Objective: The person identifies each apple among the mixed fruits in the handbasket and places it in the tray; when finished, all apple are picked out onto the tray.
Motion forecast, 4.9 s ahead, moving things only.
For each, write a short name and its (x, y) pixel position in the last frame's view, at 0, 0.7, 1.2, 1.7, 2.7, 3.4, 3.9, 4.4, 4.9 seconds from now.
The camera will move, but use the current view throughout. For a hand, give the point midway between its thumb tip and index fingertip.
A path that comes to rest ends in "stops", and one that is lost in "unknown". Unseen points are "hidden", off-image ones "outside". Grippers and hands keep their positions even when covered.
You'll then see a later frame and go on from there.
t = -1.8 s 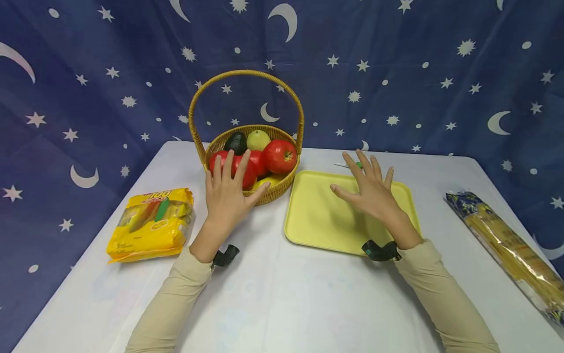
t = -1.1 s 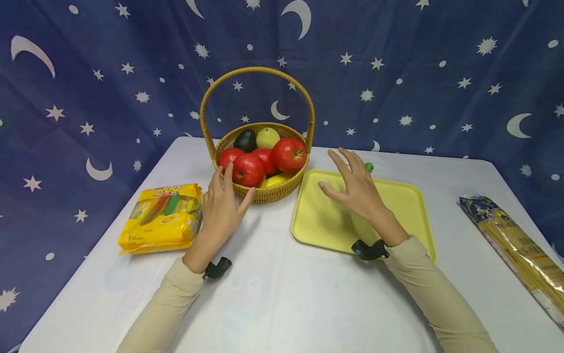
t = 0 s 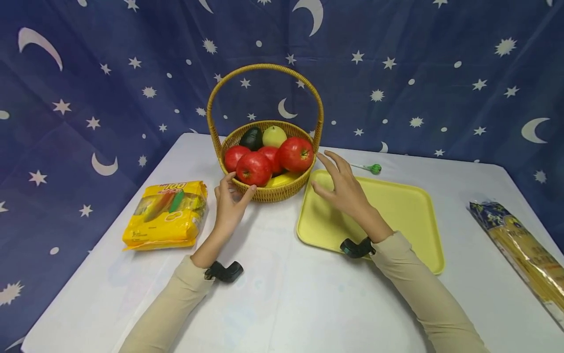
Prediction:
red apple: (296, 155) (296, 155) (294, 159) (293, 159) (295, 159) (300, 158) (307, 161) (314, 165) (325, 166)
right hand: (314, 168) (301, 156) (294, 158) (291, 158) (295, 156) (299, 157) (304, 158) (311, 162) (322, 162)

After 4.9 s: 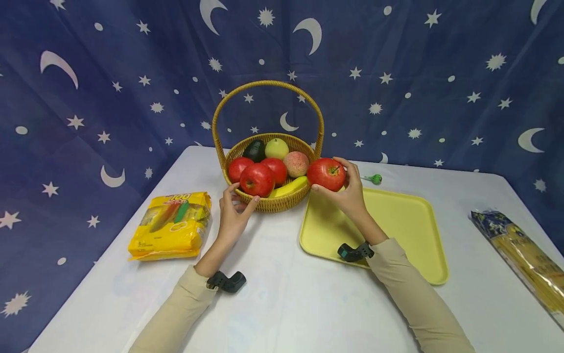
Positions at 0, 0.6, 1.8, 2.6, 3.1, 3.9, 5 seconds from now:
red apple: (326, 175) (338, 175) (333, 184) stops
right hand: (323, 172) (336, 171) (329, 181) (328, 183) (328, 183) (330, 181) (332, 176)

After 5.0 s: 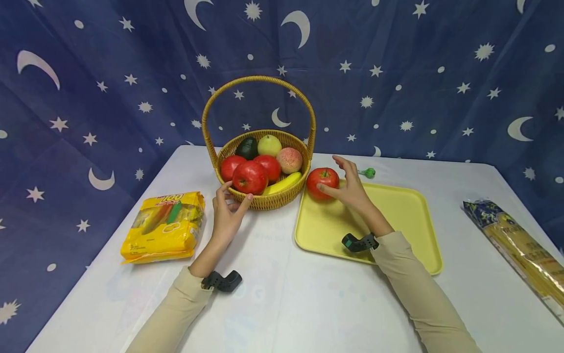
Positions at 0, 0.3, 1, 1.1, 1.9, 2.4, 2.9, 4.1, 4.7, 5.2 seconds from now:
right hand: (325, 172) (323, 170) (311, 174) (308, 175) (286, 184) (270, 184) (259, 182) (249, 177) stops

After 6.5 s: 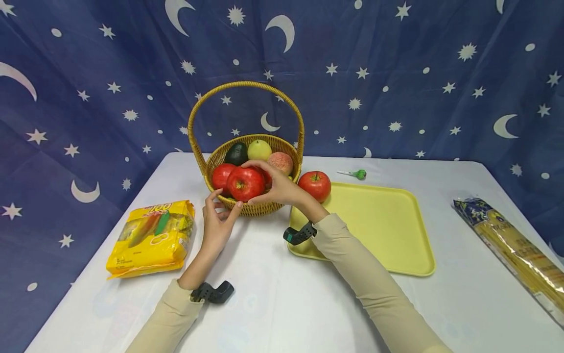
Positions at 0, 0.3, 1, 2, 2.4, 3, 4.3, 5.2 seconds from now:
red apple: (246, 184) (246, 183) (248, 182) (252, 184) (255, 186) (259, 192) (290, 188) (312, 185)
right hand: (244, 184) (245, 181) (248, 179) (254, 181) (258, 185) (263, 192) (293, 186) (315, 182)

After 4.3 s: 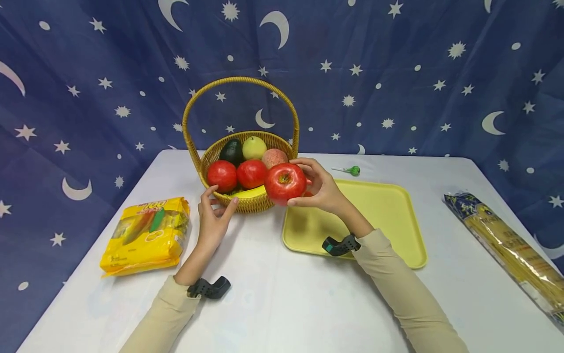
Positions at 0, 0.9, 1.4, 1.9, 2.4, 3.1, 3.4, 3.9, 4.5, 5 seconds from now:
red apple: (285, 184) (306, 180) (319, 176) (330, 171) (338, 170) (342, 174) (342, 177) (343, 185) stops
right hand: (289, 182) (311, 178) (322, 174) (335, 167) (341, 167) (347, 171) (346, 173) (346, 179) stops

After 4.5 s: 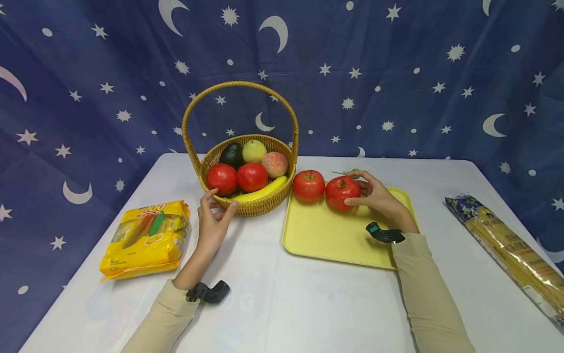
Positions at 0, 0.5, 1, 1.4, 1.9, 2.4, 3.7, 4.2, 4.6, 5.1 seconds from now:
right hand: (345, 187) (347, 185) (346, 181) (346, 179) (347, 173) (348, 169) (321, 180) (290, 190) (275, 190) (263, 181)

